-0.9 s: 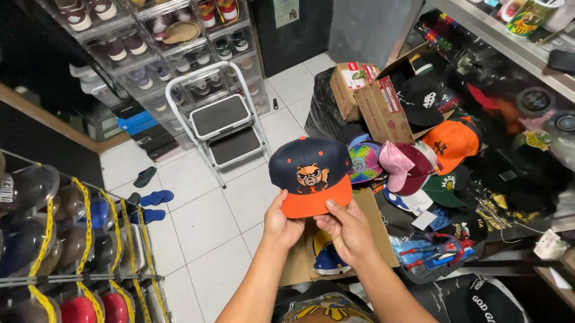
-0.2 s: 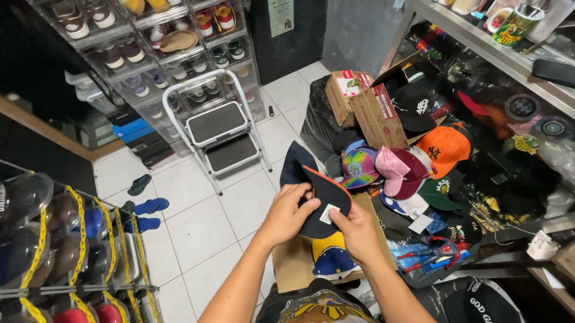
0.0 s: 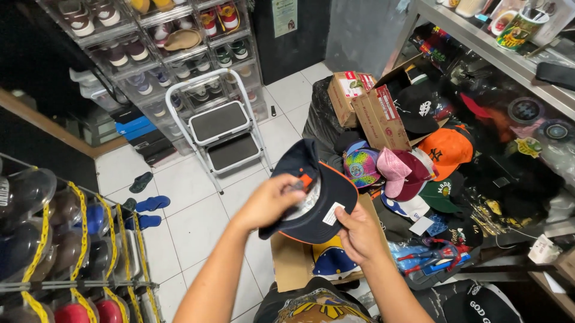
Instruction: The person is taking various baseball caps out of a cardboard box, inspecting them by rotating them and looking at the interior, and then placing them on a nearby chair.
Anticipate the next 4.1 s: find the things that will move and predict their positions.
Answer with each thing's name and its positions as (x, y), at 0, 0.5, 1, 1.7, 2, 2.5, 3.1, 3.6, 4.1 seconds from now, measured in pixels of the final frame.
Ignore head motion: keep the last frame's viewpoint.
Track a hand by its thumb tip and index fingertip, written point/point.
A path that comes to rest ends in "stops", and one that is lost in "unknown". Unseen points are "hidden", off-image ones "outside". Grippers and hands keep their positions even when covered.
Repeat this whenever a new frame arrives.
navy cap with orange brim and bear logo: (308, 192) (299, 196) (280, 197) (294, 194) (281, 196) (281, 201) (292, 192) (294, 194) (291, 198)
left hand: (301, 196)/(300, 189) (253, 179)/(247, 163) (256, 178)/(262, 174) (309, 210)/(296, 203) (262, 173)/(264, 190) (257, 170)/(265, 171) (241, 191)/(231, 176) (250, 198)/(248, 193) (256, 202)/(290, 190)
right hand: (337, 206)/(336, 195) (337, 207)/(333, 196) (328, 217)/(324, 208) (322, 226)/(325, 225) (322, 220)/(320, 212) (322, 213)/(320, 211) (336, 198)/(333, 203) (334, 205)/(332, 209) (320, 233)/(302, 231)

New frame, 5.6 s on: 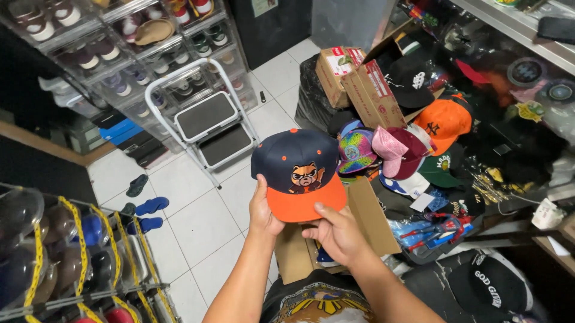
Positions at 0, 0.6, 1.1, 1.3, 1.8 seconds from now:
navy cap with orange brim and bear logo: (298, 174) (455, 246) (489, 295) (485, 291) (489, 274)
blue cap with yellow brim: (325, 257) (325, 257) (325, 257) (325, 257) (337, 242)
left hand: (260, 173)/(275, 161) (301, 273)/(299, 265) unknown
right hand: (318, 202)/(310, 193) (431, 271)/(432, 273) (455, 309)/(454, 315) (465, 315)/(461, 314) (426, 290)/(420, 290)

